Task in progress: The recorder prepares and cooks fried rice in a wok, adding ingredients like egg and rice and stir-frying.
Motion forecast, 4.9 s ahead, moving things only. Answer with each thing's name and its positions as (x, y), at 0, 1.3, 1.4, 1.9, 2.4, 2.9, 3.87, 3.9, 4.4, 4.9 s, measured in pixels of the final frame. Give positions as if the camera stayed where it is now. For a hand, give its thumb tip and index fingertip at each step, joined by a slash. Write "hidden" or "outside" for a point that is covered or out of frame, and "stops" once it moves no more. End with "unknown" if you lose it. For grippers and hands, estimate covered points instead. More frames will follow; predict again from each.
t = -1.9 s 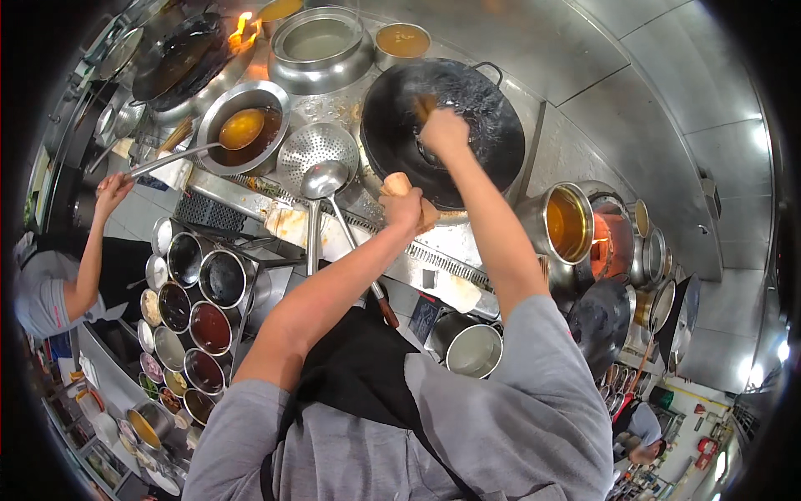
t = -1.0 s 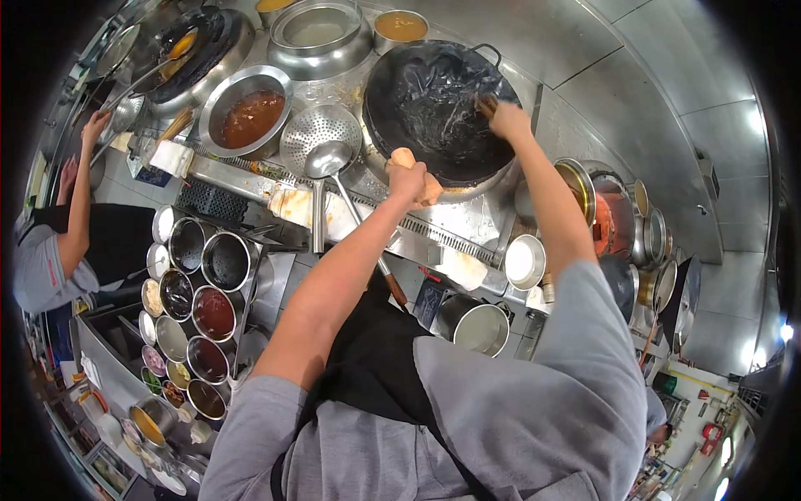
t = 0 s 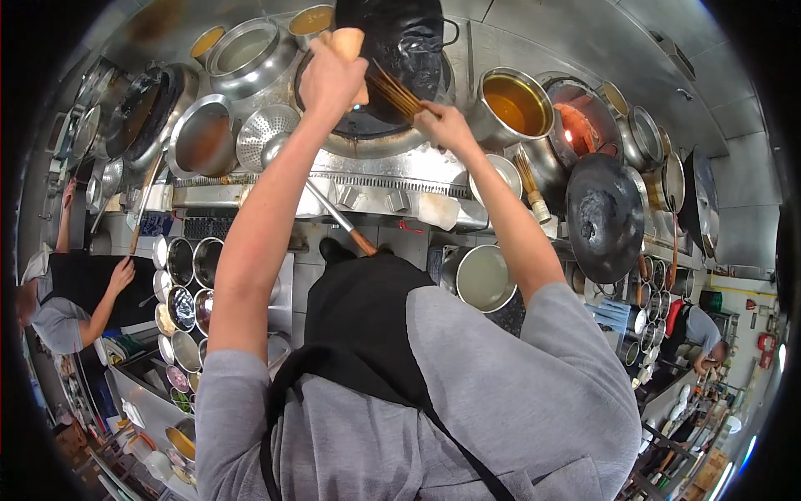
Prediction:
black wok: (390, 44) (224, 118) stops
orange cloth: (350, 60) (348, 162) (345, 199) (284, 398) (343, 461) (348, 466) (271, 421) (264, 417) (215, 355) (216, 360)
bamboo wok brush: (403, 98) (443, 165) (443, 165) hidden hidden hidden hidden hidden hidden hidden
steel bowl of rice: hidden hidden hidden outside outside (320, 487) (215, 416) (207, 411) (171, 353) (169, 354)
left hand: (360, 61)/(320, 48) (344, 153)/(333, 152) (339, 186)/(328, 187) (267, 421)/(265, 395) (330, 471)/(332, 460) (336, 474)/(341, 468) (260, 417)/(260, 424) (252, 412)/(252, 418) (205, 352)/(209, 365) (204, 355)/(208, 366)
right hand: (419, 115)/(423, 102) (405, 190)/(413, 166) (366, 210)/(364, 185) (277, 387)/(258, 380) (341, 438)/(340, 430) (312, 434)/(314, 425) (161, 280)/(165, 276) (160, 277)/(165, 274) (160, 266)/(163, 268) (162, 261)/(163, 265)

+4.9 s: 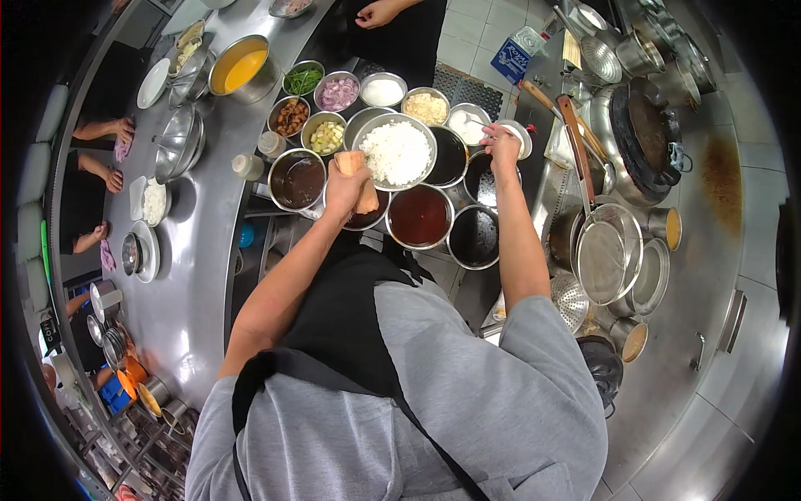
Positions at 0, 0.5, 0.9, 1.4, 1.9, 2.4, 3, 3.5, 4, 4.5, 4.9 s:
orange cloth: (358, 179) (364, 175) (369, 173) (369, 174) (368, 174) (369, 175) (371, 178) (373, 177) (345, 197) (315, 225) (316, 216)
steel bowl of rice: (394, 152) (403, 155) (405, 155) (405, 155) (405, 155) (406, 156) (407, 155) (408, 156) (382, 172) (349, 192) (351, 183)
left hand: (370, 167)/(351, 156) (373, 167)/(349, 155) (378, 166)/(354, 155) (377, 165)/(353, 157) (379, 165)/(354, 158) (379, 165)/(353, 156) (383, 166)/(360, 156) (385, 167)/(360, 157) (352, 187)/(335, 175) (321, 214)/(305, 202) (323, 203)/(306, 194)
right hand: (498, 126)/(491, 121) (507, 133)/(501, 128) (499, 131)/(492, 127) (497, 134)/(489, 130) (498, 136)/(490, 132) (501, 142)/(494, 135) (497, 141)/(490, 135) (505, 129)/(497, 126) (446, 111)/(442, 110) (453, 114)/(449, 110) (452, 117)/(447, 112)

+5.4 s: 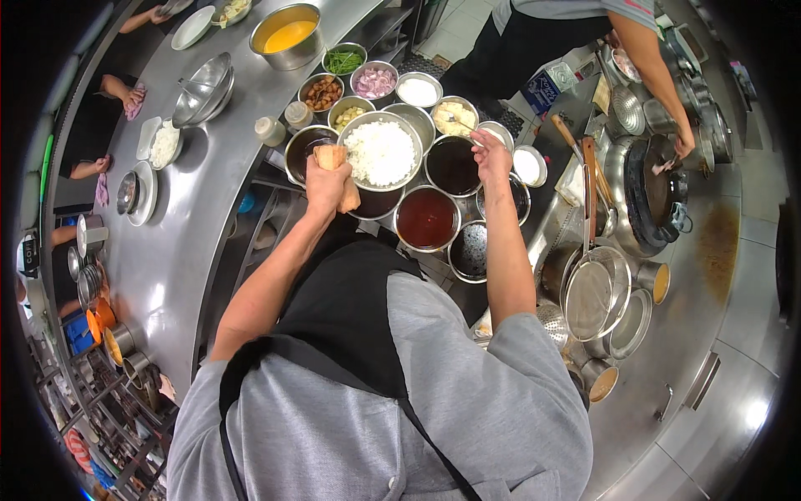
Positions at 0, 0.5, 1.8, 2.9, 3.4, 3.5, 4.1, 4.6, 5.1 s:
orange cloth: (338, 174) hidden (293, 215) (195, 232) (195, 235) (195, 241) (205, 243) (207, 241) (227, 319)
steel bowl of rice: (379, 150) (384, 142) (324, 178) (190, 203) stops
left hand: (348, 163)/(330, 152) (354, 152)/(333, 145) (296, 202)/(279, 190) (203, 217)/(199, 214) (204, 221)/(201, 211) (201, 228)/(200, 221) (209, 233)/(197, 231) (205, 232)/(198, 231) (224, 308)/(218, 288)
right hand: (487, 134)/(479, 128) (492, 132)/(481, 124) (456, 129)/(471, 112) (387, 363)/(407, 374) (387, 364)/(406, 373) (388, 364)/(397, 367) (374, 312)/(376, 310) (278, 355)/(298, 362) (271, 344)/(287, 346)

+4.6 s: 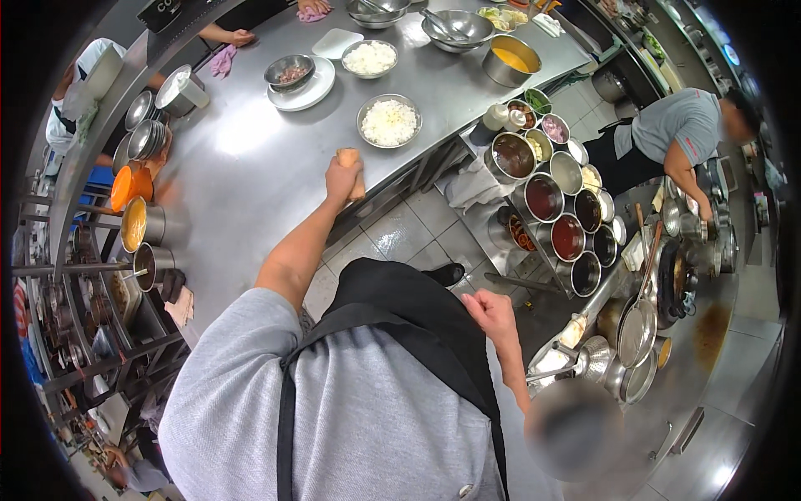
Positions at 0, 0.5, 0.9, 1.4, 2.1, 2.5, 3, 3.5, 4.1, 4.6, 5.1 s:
orange cloth: (352, 170) (426, 237) (397, 221) (370, 163) (463, 209) (515, 200) (549, 204) stops
steel bowl of rice: (389, 121) (389, 121) (389, 121) (382, 126) (499, 175) (555, 193) (580, 206) (574, 204) stops
small metal seasoning spoon: hidden hidden hidden hidden hidden (615, 207) (613, 237) (614, 238) (621, 235) (610, 237) (610, 238)
left hand: (359, 160)/(344, 156) (441, 223)/(430, 204) (414, 199)/(410, 196) (366, 141)/(363, 148) (469, 191)/(461, 186) (529, 192)/(523, 182) (561, 201)/(555, 190) stops
right hand: (462, 294)/(476, 308) (452, 283)/(461, 292) (441, 266)/(449, 272) (546, 227)/(544, 226) (586, 183)/(582, 182) (620, 221)/(617, 217) (622, 248)/(618, 244) (622, 259)/(618, 254) (629, 245)/(626, 241) (620, 257)/(616, 252) (620, 252)/(617, 248)

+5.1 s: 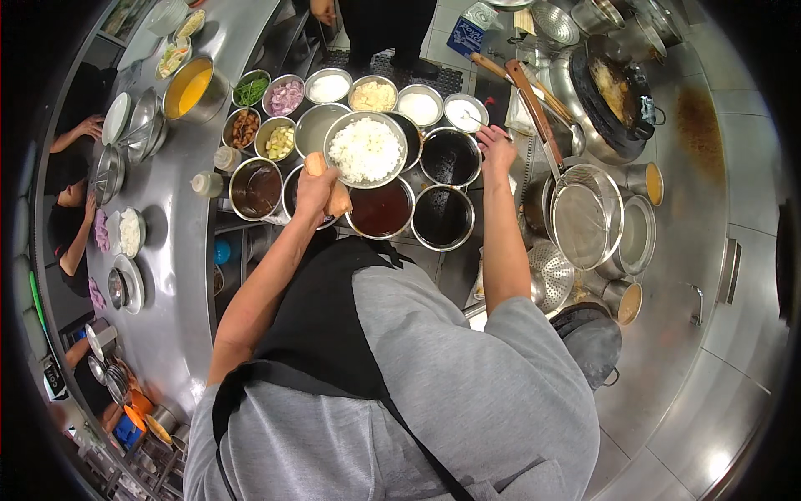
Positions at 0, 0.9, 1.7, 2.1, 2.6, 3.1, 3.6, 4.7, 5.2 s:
orange cloth: (330, 184) (332, 182) (314, 195) (286, 219) (307, 162) (222, 269) (171, 279) (199, 324) (268, 375)
steel bowl of rice: (365, 149) (367, 150) (348, 162) (314, 180) (335, 124) (218, 221) (156, 249) stops
small metal seasoning spoon: (473, 119) (427, 103) hidden hidden hidden hidden hidden hidden hidden
left hand: (338, 168)/(329, 160) (342, 169)/(328, 161) (321, 179)/(312, 170) (291, 201)/(283, 194) (309, 147)/(300, 142) (214, 252)/(215, 246) (162, 267)/(158, 277) (215, 336)/(201, 302) (274, 383)/(285, 337)
right hand: (497, 128)/(491, 123) (448, 102)/(441, 101) (395, 94)/(391, 93) (407, 96)/(400, 94) (414, 87)/(407, 86) (390, 109)/(404, 88) (308, 228)/(307, 221) (244, 353)/(264, 351) (308, 370)/(318, 372)

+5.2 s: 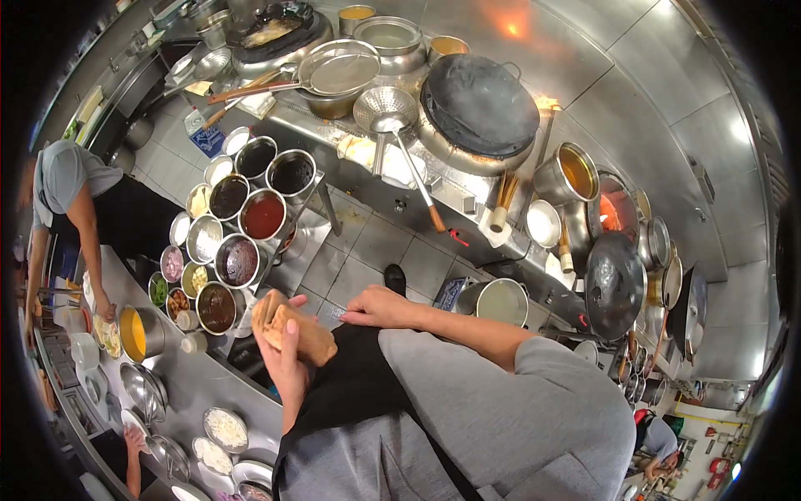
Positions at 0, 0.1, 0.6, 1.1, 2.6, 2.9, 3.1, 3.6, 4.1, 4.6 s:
orange cloth: (294, 329) (290, 326) (348, 213) (326, 260) (273, 295) (347, 240) (364, 217) (362, 190) (375, 186) (355, 174)
long steel ladle with wooden handle: (412, 169) (412, 169) (412, 169) (412, 169) (412, 169) (412, 169) (412, 169) (412, 169) (423, 122) (409, 52)
left hand: (290, 318)/(270, 294) (284, 313)/(259, 293) (319, 210)/(309, 197) (308, 244)/(294, 232) (265, 302)/(260, 283) (323, 240)/(324, 225) (337, 215)/(338, 202) (366, 168)/(371, 176) (389, 176)/(386, 174) (369, 166)/(365, 163)
right hand: (342, 317)/(358, 315) (345, 306)/(364, 304) (374, 223)/(362, 198) (326, 211)/(299, 237) (293, 265)/(294, 240) (356, 234)/(357, 219) (382, 205)/(383, 188) (403, 179)/(398, 165) (422, 154)/(421, 152) (415, 53)/(409, 56)

